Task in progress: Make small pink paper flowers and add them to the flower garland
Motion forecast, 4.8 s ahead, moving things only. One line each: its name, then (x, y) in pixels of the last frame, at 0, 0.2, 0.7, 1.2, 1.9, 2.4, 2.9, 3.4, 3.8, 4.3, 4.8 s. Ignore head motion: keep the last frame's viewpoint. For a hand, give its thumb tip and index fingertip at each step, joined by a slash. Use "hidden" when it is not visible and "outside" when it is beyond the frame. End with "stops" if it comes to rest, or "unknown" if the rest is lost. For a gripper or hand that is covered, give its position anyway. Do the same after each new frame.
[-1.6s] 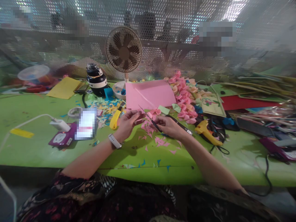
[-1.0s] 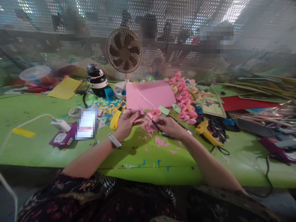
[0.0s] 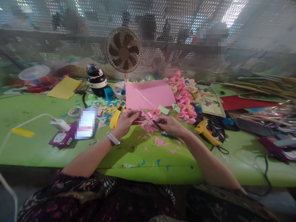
black-handled scissors: (154, 121) (154, 121) (157, 120) (152, 123) (142, 141) stops
pink paper flower petals: (140, 115) (140, 115) (140, 113) (139, 109) (143, 114) (151, 116) (150, 111) (156, 112) (152, 115) (150, 119) (152, 117)
left hand: (143, 112)/(141, 114) (143, 112)/(140, 114) (142, 111)/(139, 112) (139, 111)/(137, 107) (145, 116)/(142, 117) (151, 118)/(150, 118) (147, 113)/(150, 112) (160, 117)/(157, 107) (153, 121)/(150, 114) (151, 120)/(151, 117) (151, 117)/(149, 116)
right hand: (150, 124)/(159, 127) (151, 124)/(158, 128) (151, 121)/(157, 126) (152, 126)/(158, 129) (150, 141)/(151, 138) (158, 112)/(158, 114) (164, 108)/(164, 110) (160, 114)/(159, 117) (155, 117)/(156, 119) (152, 121)/(154, 123) (150, 119)/(158, 123)

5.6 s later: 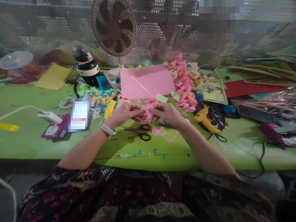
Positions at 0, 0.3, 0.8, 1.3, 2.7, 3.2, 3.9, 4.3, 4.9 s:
black-handled scissors: (138, 130) (138, 130) (138, 130) (138, 130) (131, 115) (133, 111) stops
pink paper flower petals: (147, 110) (147, 110) (147, 110) (141, 107) (149, 101) (153, 105) (157, 114) (159, 121) (162, 117)
black stapler: (185, 118) (185, 118) (185, 118) (185, 118) (185, 118) (170, 108) (173, 111) stops
heap of pink paper scraps: (147, 118) (147, 118) (147, 118) (147, 118) (141, 110) (136, 103) stops
left hand: (147, 112)/(145, 112) (147, 112)/(144, 111) (147, 112)/(144, 111) (142, 107)/(139, 108) (148, 102)/(144, 102) (152, 107)/(152, 106) (159, 114)/(155, 115) (160, 122)/(156, 121) (163, 119)/(162, 117)
right hand: (146, 110)/(154, 115) (147, 110)/(153, 115) (147, 109)/(153, 113) (150, 106)/(152, 106) (132, 132)/(135, 116) (168, 114)/(168, 107) (170, 118)/(166, 112) stops

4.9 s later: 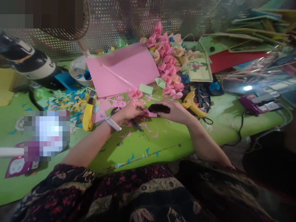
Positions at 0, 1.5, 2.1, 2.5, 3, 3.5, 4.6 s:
pink paper flower petals: (149, 113) (145, 108) stops
left hand: (150, 115)/(149, 113) (149, 112)/(145, 109) stops
right hand: (158, 113)/(153, 106) (144, 95)/(144, 91) stops

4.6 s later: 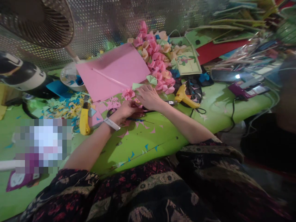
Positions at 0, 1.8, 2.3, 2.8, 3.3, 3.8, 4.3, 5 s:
pink paper flower petals: (140, 106) hidden hidden (139, 101) (140, 107) (136, 102) (133, 101) (134, 104)
black stapler: (155, 107) (166, 104) (166, 104) (153, 107) (152, 105) (149, 108) stops
left hand: (145, 109)/(140, 107) (168, 100)/(162, 104) (164, 96)/(166, 94) (141, 105)/(141, 100) (144, 111)/(141, 106) (135, 103)/(131, 104) (132, 97)/(129, 96) (136, 103)/(134, 95)

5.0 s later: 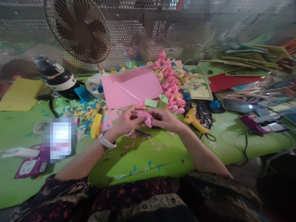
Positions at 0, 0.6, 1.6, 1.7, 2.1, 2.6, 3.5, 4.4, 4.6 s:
pink paper flower petals: (145, 118) (146, 121) (145, 120) (145, 116) (145, 112) (145, 113) (145, 113) (141, 112) (140, 112)
left hand: (148, 118)/(147, 110) (151, 128)/(152, 115) (148, 122)/(147, 109) (148, 122)/(146, 107) (142, 116)/(144, 106) (144, 115)/(143, 106) (143, 116)/(144, 106) (143, 115)/(139, 108) (143, 114)/(139, 108)
right hand: (148, 122)/(143, 116) (148, 125)/(142, 118) (148, 116)/(149, 119) (148, 113)/(151, 117) (148, 114)/(150, 118) (150, 113)/(151, 117) (150, 115)/(149, 108) (147, 115)/(141, 112) (145, 116)/(139, 112)

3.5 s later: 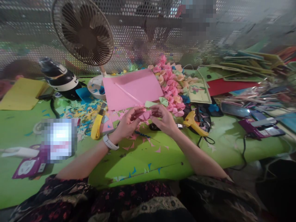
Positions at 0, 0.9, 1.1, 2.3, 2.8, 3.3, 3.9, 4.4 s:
left hand: (144, 118)/(145, 108) (144, 116)/(140, 110) (144, 116)/(140, 110) (140, 112)/(142, 107) (139, 111)/(141, 109) (141, 116)/(144, 112) (142, 115)/(143, 112) (141, 118)/(144, 114)
right hand: (150, 117)/(149, 110) (147, 117)/(142, 114) (145, 118)/(140, 113) (150, 114)/(148, 113) (150, 114)/(150, 112) (154, 113)/(151, 107) (153, 114)/(150, 110) (150, 117)/(143, 115)

